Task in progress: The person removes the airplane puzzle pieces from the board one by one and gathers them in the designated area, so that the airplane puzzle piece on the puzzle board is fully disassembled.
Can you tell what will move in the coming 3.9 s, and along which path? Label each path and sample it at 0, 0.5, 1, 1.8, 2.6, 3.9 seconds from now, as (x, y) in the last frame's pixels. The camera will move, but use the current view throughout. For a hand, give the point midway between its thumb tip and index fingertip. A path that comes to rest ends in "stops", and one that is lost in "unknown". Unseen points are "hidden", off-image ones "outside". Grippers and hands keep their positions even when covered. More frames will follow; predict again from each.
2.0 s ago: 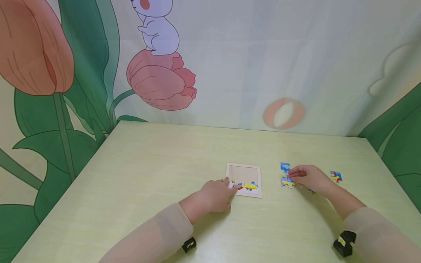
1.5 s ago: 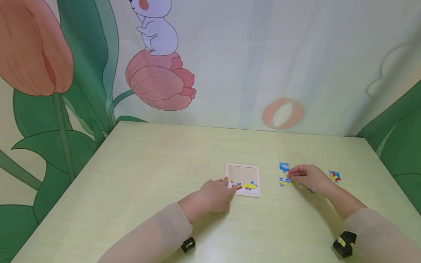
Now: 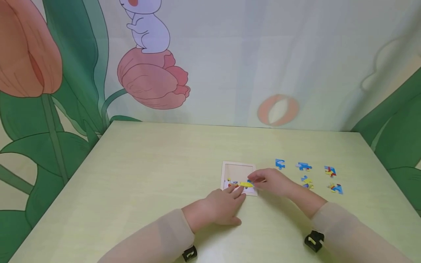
yellow and white corner puzzle piece: (249, 186) (249, 186) (249, 186) (251, 185) (263, 186) (280, 188)
right hand: (248, 177) (245, 176) (245, 175) (248, 174) (258, 175) (274, 178)

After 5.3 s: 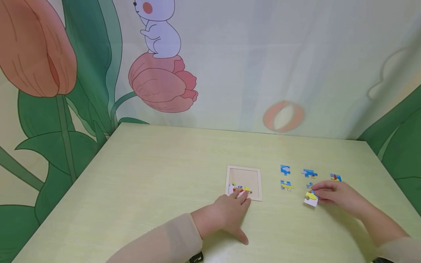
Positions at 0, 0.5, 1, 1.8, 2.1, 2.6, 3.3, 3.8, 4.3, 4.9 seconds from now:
yellow and white corner puzzle piece: (311, 199) (323, 200) (337, 206) (347, 213) stops
right hand: (304, 187) (317, 187) (328, 191) (337, 197) (335, 198) (334, 198) (334, 198) (328, 191) (297, 186) (255, 183)

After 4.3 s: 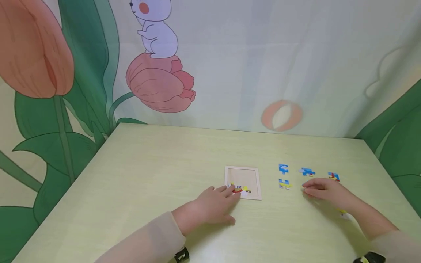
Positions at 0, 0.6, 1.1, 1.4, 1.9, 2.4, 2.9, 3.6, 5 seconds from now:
red, yellow and white edge puzzle piece: (243, 190) (243, 190) (243, 190) (242, 190) (243, 190) (249, 191) (257, 192) (267, 193) (287, 199)
right hand: (295, 185) (253, 182) (245, 183) (243, 181) (243, 182) (249, 182) (256, 183) (266, 185) (284, 190)

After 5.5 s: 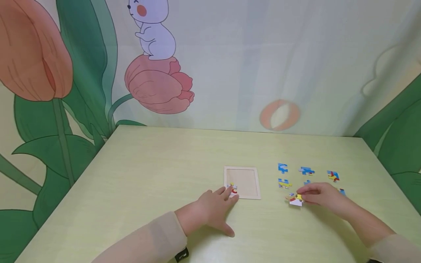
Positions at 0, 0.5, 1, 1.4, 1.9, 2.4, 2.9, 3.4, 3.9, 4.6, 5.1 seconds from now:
red, yellow and white edge puzzle piece: (295, 199) (301, 201) (309, 203) (314, 207) (318, 208) stops
right hand: (291, 191) (298, 192) (304, 193) (308, 194) (311, 195) (313, 195) (314, 193) (294, 184) (262, 181) (234, 184) (232, 182)

